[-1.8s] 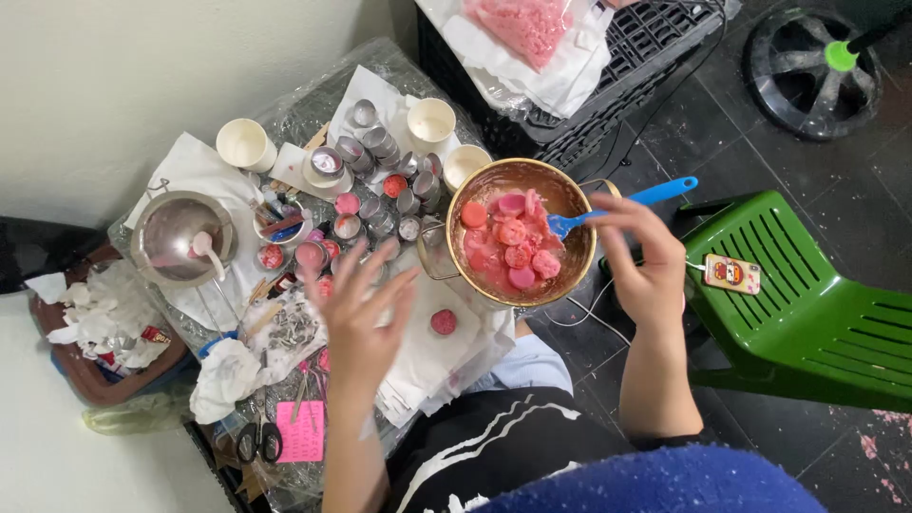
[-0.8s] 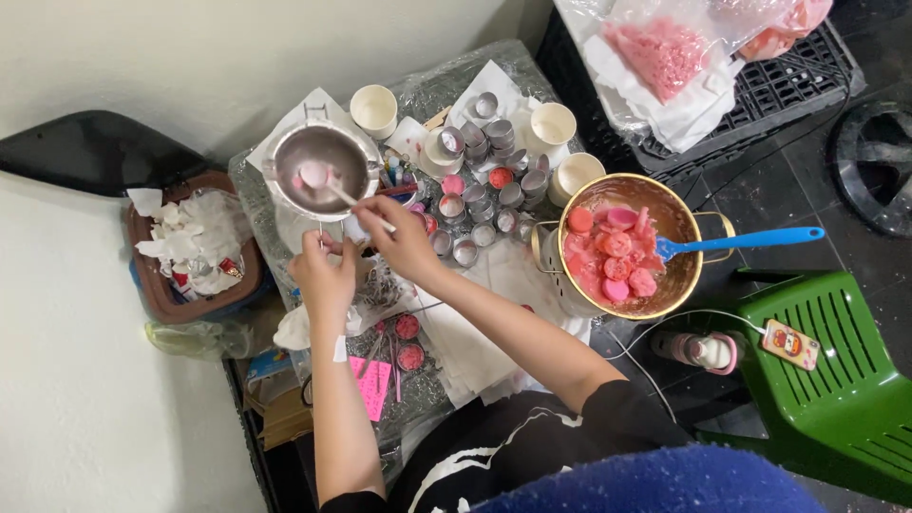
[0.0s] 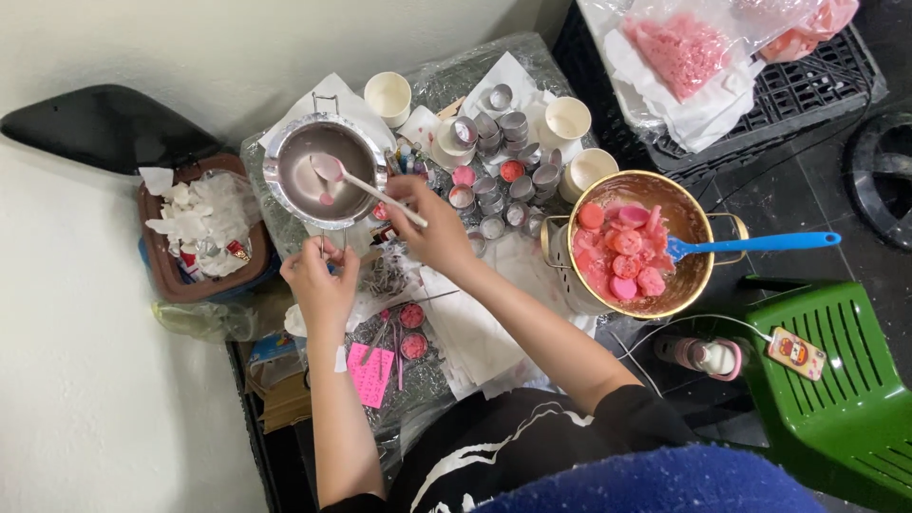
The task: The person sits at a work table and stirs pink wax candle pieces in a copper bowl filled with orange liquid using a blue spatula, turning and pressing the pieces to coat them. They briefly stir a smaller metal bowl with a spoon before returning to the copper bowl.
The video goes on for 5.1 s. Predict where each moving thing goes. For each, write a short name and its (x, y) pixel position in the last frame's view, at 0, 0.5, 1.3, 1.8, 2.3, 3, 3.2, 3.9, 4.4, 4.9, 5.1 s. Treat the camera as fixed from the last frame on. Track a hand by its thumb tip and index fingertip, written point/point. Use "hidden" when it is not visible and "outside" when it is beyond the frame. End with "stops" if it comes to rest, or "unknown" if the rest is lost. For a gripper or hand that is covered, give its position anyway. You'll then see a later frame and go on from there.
blue spatula: (751, 244) (751, 244) (751, 244) (751, 244) (751, 244) (751, 244) (751, 244) (782, 267) (743, 260) (743, 237) (766, 238)
steel melting bowl with wire handle: (326, 171) (324, 174) (319, 168) (312, 172) (320, 185) (354, 185) stops
white spoon with pink residue: (369, 190) (370, 160) (386, 175) stops
clump of pink wax candle pieces: (623, 251) (623, 251) (623, 251) (623, 251) (623, 251) (623, 251) (623, 251) (623, 251) (632, 261) (639, 259) (642, 256)
left hand: (351, 249)/(333, 250) (349, 250)/(332, 252) (345, 246)/(328, 245) (338, 239)/(321, 243) (336, 251)/(320, 250) (482, 257)/(490, 238) (601, 270)/(629, 246) (595, 273)/(588, 226) (581, 252)/(571, 227) (588, 251)/(565, 225) (587, 266)/(572, 240)
right hand: (389, 209)/(389, 192) (386, 169)/(401, 150) (342, 205)/(326, 204) (337, 185)/(313, 175) (644, 248)/(650, 218) (735, 265)/(734, 238) (761, 267)/(797, 234) (844, 260)/(834, 254) (779, 251)/(775, 248) (767, 222)/(769, 220) (815, 220)/(826, 207)

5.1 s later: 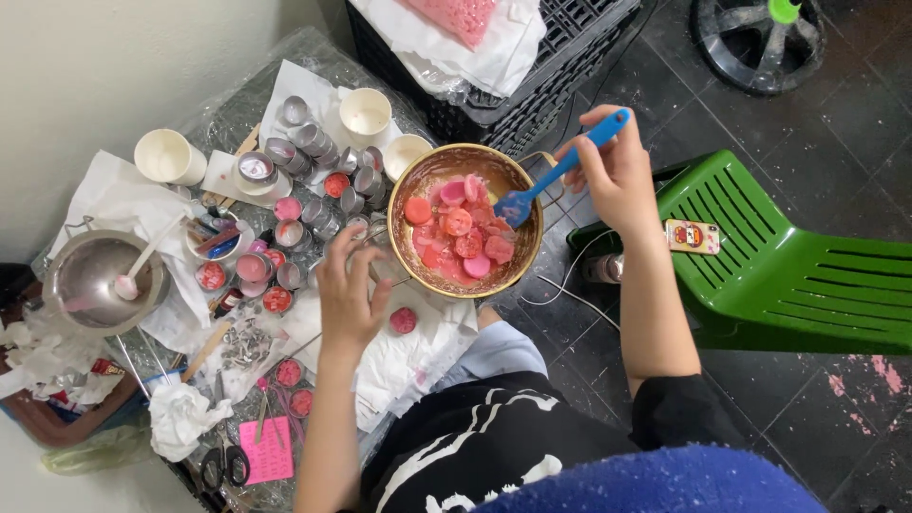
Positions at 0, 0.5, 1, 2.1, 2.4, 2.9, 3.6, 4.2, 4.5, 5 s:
blue spatula: (561, 167) (552, 190) (540, 208) (567, 229) (552, 227) (619, 217) (533, 226) (509, 280) (479, 241) (488, 185)
left hand: (388, 270)/(372, 246) (408, 292)/(373, 271) (410, 295)/(378, 277) (422, 302)/(389, 285) (423, 299)/(393, 289) (434, 307)/(406, 297) (433, 308)/(414, 307) stops
right hand: (584, 137)/(590, 120) (559, 172)/(567, 167) (544, 191)/(554, 187) (575, 213)/(587, 211) (556, 214)/(568, 212) (661, 213)/(674, 208) (561, 242)/(566, 243) (536, 293)/(535, 289) (490, 251)/(495, 236) (508, 170)/(501, 171)

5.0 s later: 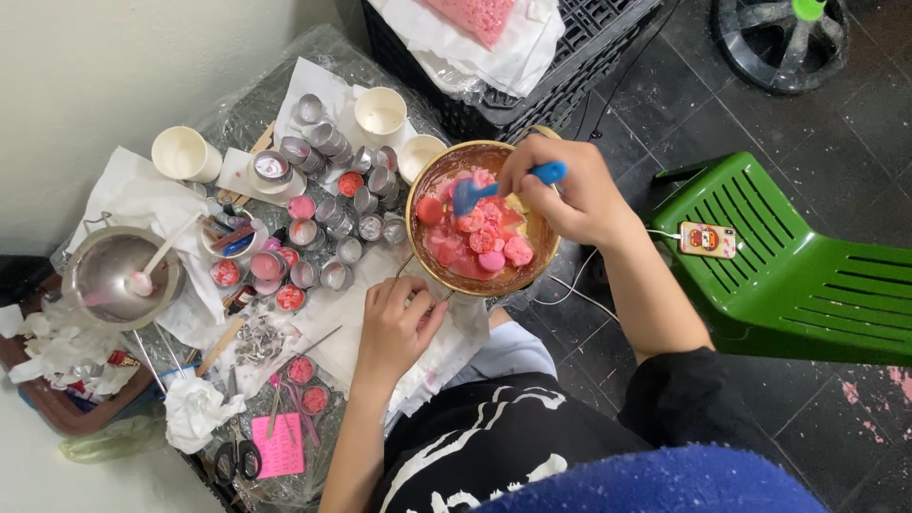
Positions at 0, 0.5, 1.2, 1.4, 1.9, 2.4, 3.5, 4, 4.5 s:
blue spatula: (504, 184) (470, 161) (557, 155) (568, 159) (511, 151) (554, 160) (586, 196) (609, 223) (580, 261)
clump of pink wax candle pieces: (473, 228) (476, 226) (495, 227) (496, 227) (485, 228) (477, 229) stops
right hand: (527, 169)/(520, 170) (468, 146)/(469, 146) (578, 124)/(578, 136) (595, 127)/(592, 141) (532, 120)/(528, 128) (557, 124)/(558, 136) (611, 165)/(598, 180) (653, 187)/(626, 203) (614, 233)/(595, 246)

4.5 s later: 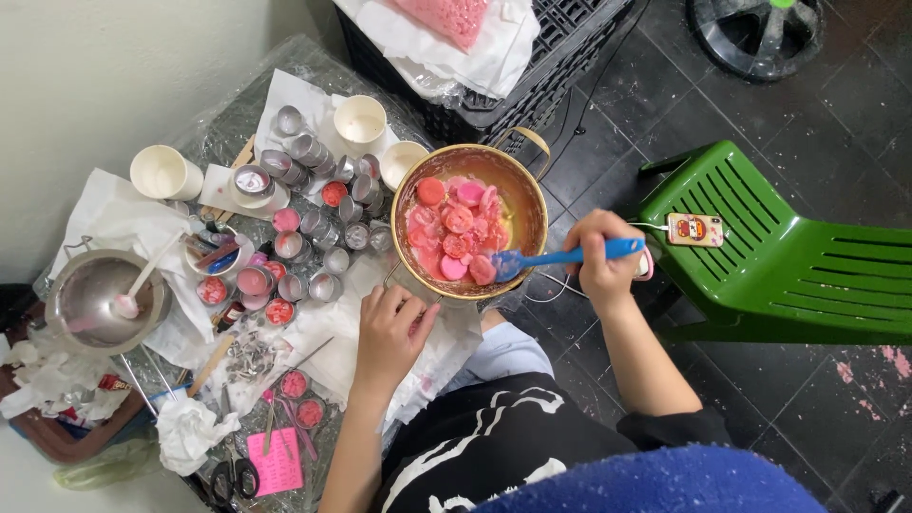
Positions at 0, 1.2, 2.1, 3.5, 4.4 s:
blue spatula: (564, 256) (466, 243) (572, 209) (472, 225) (567, 246)
right hand: (595, 226)/(579, 241) (471, 252)/(476, 246) (589, 177)/(579, 198) (485, 228)/(485, 223) (575, 245)/(575, 241)

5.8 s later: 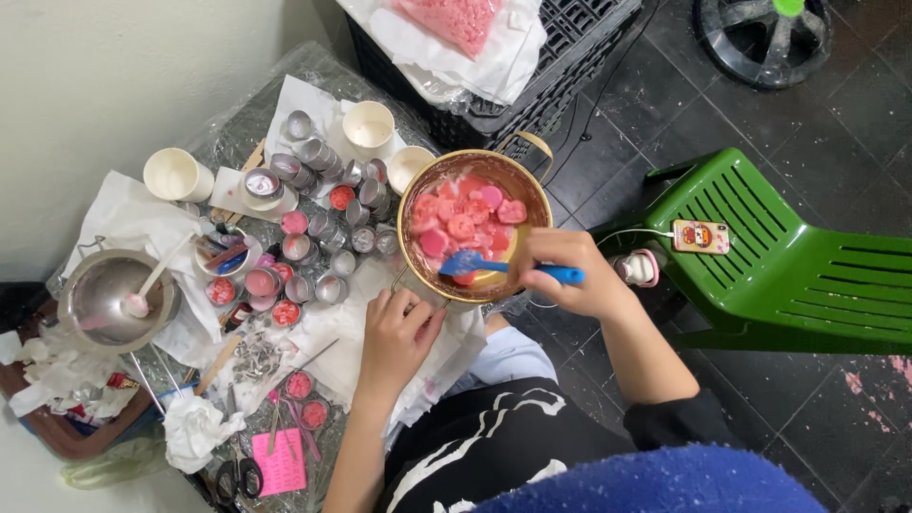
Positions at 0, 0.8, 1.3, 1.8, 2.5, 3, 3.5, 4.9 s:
blue spatula: (510, 268) (543, 205) (572, 231) (516, 237) (561, 256) (546, 280) (525, 229) (515, 212)
right hand: (517, 279)/(527, 280) (557, 197)/(553, 204) (620, 209)/(589, 227) (538, 234)/(542, 247) (580, 247)/(577, 265) (586, 268)/(568, 284) (532, 229)/(533, 235) (530, 205)/(528, 213)

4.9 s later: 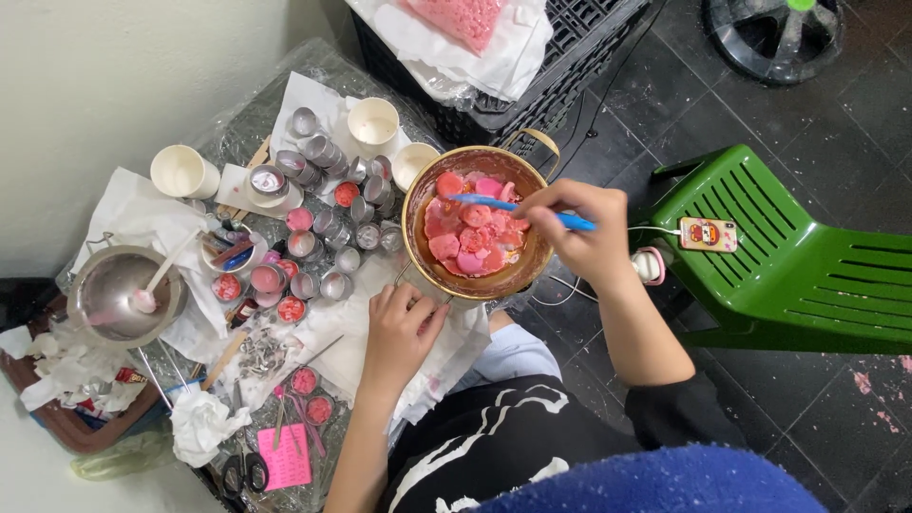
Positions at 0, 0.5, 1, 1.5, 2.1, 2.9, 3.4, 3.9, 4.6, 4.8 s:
blue spatula: (519, 208) (510, 248) (543, 196) (527, 255) (544, 241) (544, 219) (525, 206) (565, 219) (557, 210) (529, 230)
right hand: (534, 201)/(531, 209) (523, 219)/(524, 245) (568, 176)/(556, 201) (547, 227)/(545, 253) (579, 214)/(563, 239) (585, 186)/(566, 214) (568, 189)/(550, 209) (617, 196)/(587, 222) (602, 202)/(582, 221) (560, 226)/(550, 244)

